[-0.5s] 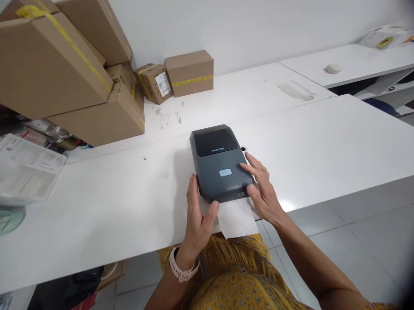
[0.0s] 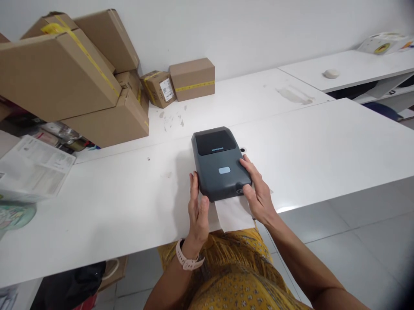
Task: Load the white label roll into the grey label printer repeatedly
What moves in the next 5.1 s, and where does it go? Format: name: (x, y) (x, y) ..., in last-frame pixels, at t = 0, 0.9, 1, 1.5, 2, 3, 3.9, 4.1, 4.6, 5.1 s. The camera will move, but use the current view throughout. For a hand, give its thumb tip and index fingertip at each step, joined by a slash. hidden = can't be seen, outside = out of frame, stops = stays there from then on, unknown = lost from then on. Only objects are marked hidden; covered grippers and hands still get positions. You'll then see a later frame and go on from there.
grey label printer: (220, 164) (212, 143) (212, 142) (214, 140) (214, 144) (215, 143) (216, 142) (216, 141) (213, 141) (213, 139)
large white label roll: hidden (215, 156) (215, 156) (215, 156) (275, 124) (264, 148) stops
small white label roll: (243, 152) (243, 152) (243, 152) (243, 152) (243, 152) (242, 152) (221, 160) (218, 166) (213, 164) (215, 165)
left hand: (202, 195)/(194, 174) (203, 164)/(196, 153) (203, 164)/(195, 154) (199, 165)/(197, 157) (198, 166)/(197, 157) (198, 166)/(198, 157) (199, 166)/(198, 157) (199, 166)/(198, 156) (203, 164)/(197, 157) (206, 162)/(198, 156)
right hand: (244, 186)/(241, 160) (214, 34)/(210, 57) (214, 43)/(216, 45) (210, 168)/(201, 150) (271, 124)/(266, 90) (240, 157)/(233, 147) (211, 166)/(208, 161) (212, 167)/(209, 168) (226, 187)/(215, 184) (228, 192)/(214, 187)

